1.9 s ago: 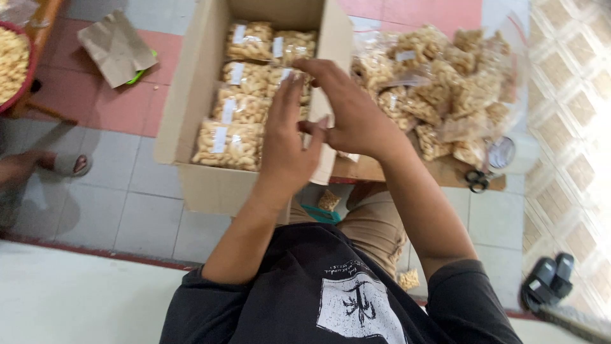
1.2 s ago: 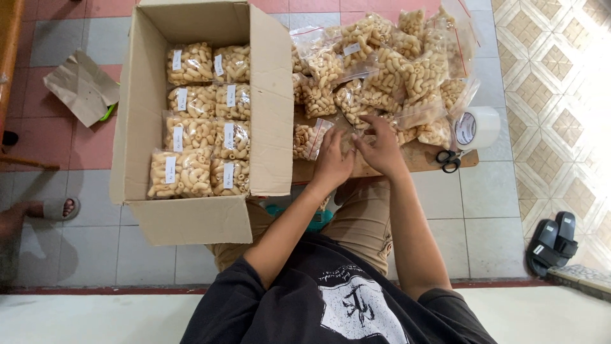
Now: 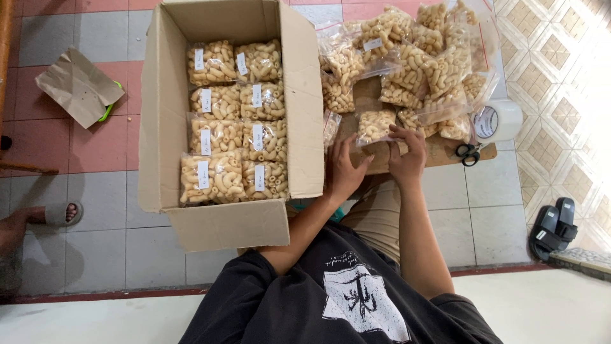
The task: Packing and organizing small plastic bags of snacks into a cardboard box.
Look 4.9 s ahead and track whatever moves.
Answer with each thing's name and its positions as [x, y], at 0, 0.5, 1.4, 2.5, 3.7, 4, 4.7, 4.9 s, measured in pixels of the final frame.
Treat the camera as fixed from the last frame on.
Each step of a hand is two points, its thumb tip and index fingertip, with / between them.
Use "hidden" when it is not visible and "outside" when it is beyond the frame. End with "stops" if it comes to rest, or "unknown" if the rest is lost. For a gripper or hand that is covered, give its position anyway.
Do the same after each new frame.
clear zip bag of macaroni snacks: [376, 127] [391, 159] [389, 165] [385, 155] [386, 151] [387, 149] stops
left hand: [370, 156]/[356, 133] [384, 152]/[383, 149] [384, 146]/[388, 145] [383, 146]/[379, 135] [387, 149]/[375, 137] [394, 156]/[379, 133] [385, 149]/[373, 129] [385, 144]/[376, 131]
right hand: [390, 139]/[390, 137] [394, 148]/[399, 140] [386, 144]/[392, 142] [407, 142]/[405, 144] [401, 141]/[400, 130] [401, 137]/[402, 132] [393, 140]/[402, 124] [395, 140]/[404, 126]

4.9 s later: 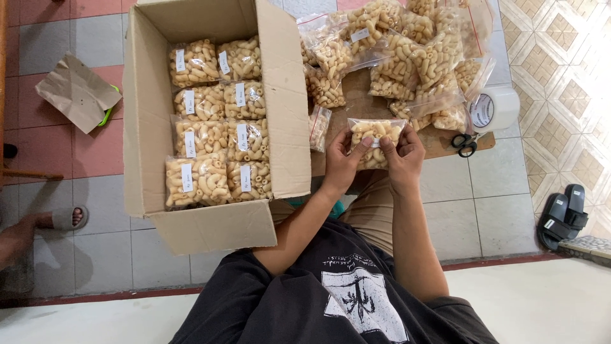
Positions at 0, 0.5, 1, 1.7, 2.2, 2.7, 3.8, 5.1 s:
clear zip bag of macaroni snacks: [375, 141] [382, 148] [349, 154] [191, 119] [184, 131] [184, 139] [188, 144] [193, 136]
left hand: [372, 139]/[364, 126] [383, 160]/[363, 136] [339, 201]/[310, 147] [216, 169]/[143, 134] [208, 173]/[156, 140] [202, 170]/[165, 140] [202, 171]/[171, 142] [388, 159]/[370, 129]
right hand: [383, 135]/[393, 120] [396, 139]/[401, 127] [367, 140]/[363, 111] [168, 120]/[171, 92] [164, 132]/[155, 103] [173, 142]/[150, 124] [176, 139]/[145, 133] [392, 109]/[390, 95]

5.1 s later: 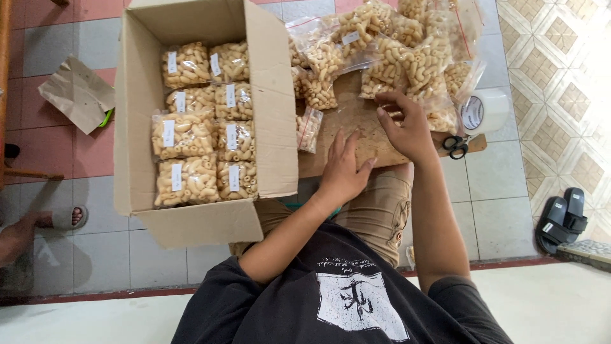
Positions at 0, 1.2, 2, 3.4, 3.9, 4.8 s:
clear zip bag of macaroni snacks: [396, 111] [385, 121] [368, 134] [356, 152] [357, 159] [363, 166]
left hand: [375, 159]/[358, 130] [363, 170]/[362, 151] [363, 169]/[360, 152] [343, 133]/[349, 143] [349, 144]/[348, 139] [357, 148]/[353, 136]
right hand: [379, 109]/[377, 96] [383, 143]/[386, 137] [359, 144]/[394, 128] [368, 140]/[368, 149] [360, 147]/[367, 144] [368, 150]/[369, 152]

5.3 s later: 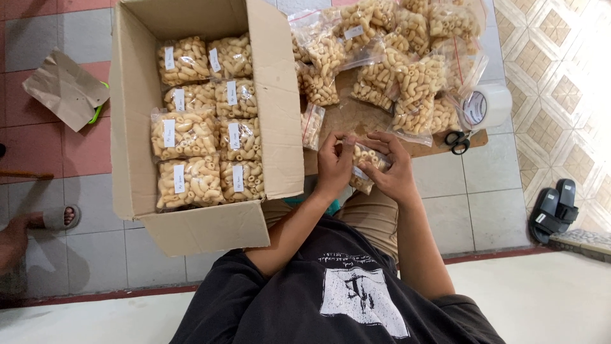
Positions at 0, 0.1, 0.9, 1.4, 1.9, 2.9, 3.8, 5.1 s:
clear zip bag of macaroni snacks: [367, 164] [364, 162] [376, 151] [373, 148] [374, 149] [360, 140] [178, 83] [179, 94]
left hand: [347, 135]/[353, 140] [347, 133]/[350, 138] [374, 158]/[359, 130] [369, 145]/[360, 128] [366, 144]/[358, 135] [353, 184]/[306, 132] [207, 161]/[180, 127] [209, 161]/[190, 130]
right hand: [360, 162]/[370, 134] [352, 166]/[369, 139] [377, 146]/[388, 137] [390, 139]/[394, 126] [394, 138]/[393, 133] [372, 135]/[394, 96] [152, 77]/[149, 58] [167, 116]/[151, 80]

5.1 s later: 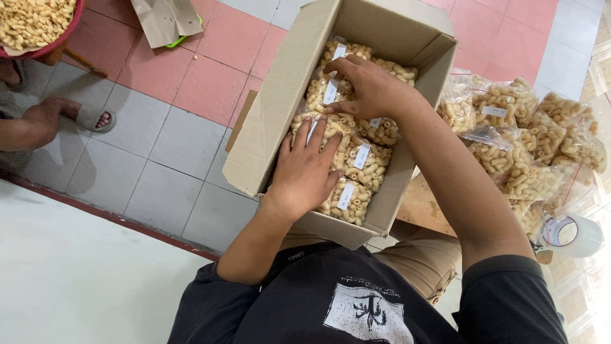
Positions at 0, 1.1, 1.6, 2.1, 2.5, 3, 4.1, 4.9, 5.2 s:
clear zip bag of macaroni snacks: hidden hidden [520, 216] [511, 214] [528, 221] [489, 233] [488, 238] [485, 240] [492, 246]
left hand: [341, 171]/[339, 135] [448, 221]/[460, 182] [484, 277]/[483, 250] [485, 272]/[480, 250] [493, 257]/[488, 224] [479, 225]/[476, 224] [481, 226]/[478, 229] [474, 224]/[472, 231] [485, 226]/[481, 233]
right hand: [326, 113]/[326, 71] [477, 167]/[498, 141] [518, 234]/[534, 229] [485, 242]/[506, 224] [507, 228]/[511, 228] [497, 234]/[499, 231] [476, 243]/[485, 234] [484, 242]/[492, 227] [494, 238]/[493, 232]

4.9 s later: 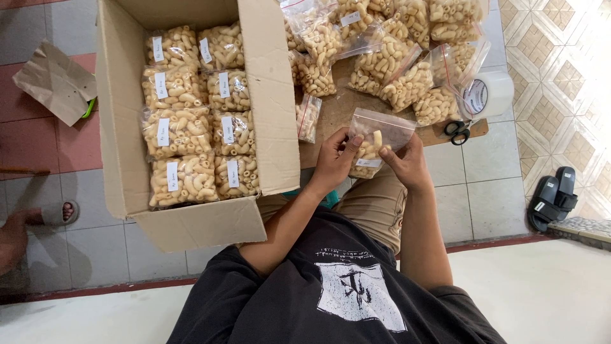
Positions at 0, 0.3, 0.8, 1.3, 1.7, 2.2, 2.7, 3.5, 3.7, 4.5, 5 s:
clear zip bag of macaroni snacks: [374, 146] [380, 149] [377, 148] [374, 152] [368, 155] [373, 148] [372, 146] [374, 139] [372, 138] [370, 133] [366, 133]
left hand: [357, 137]/[363, 143] [363, 134]/[368, 142] [376, 146]/[375, 136] [373, 141]/[369, 134] [362, 133]/[361, 128] [375, 145]/[357, 120] [376, 147]/[359, 117] [374, 150]/[362, 120] [372, 148]/[358, 119] [366, 142]/[355, 119] [370, 145]/[358, 123]
right hand: [376, 148]/[381, 131] [380, 140]/[381, 135] [377, 140]/[383, 136] [388, 143]/[384, 140] [368, 152]/[372, 135] [376, 148]/[391, 124] [379, 144]/[394, 122] [382, 134]/[395, 118] [378, 142]/[394, 116] [369, 151]/[386, 117] [365, 155]/[387, 117]

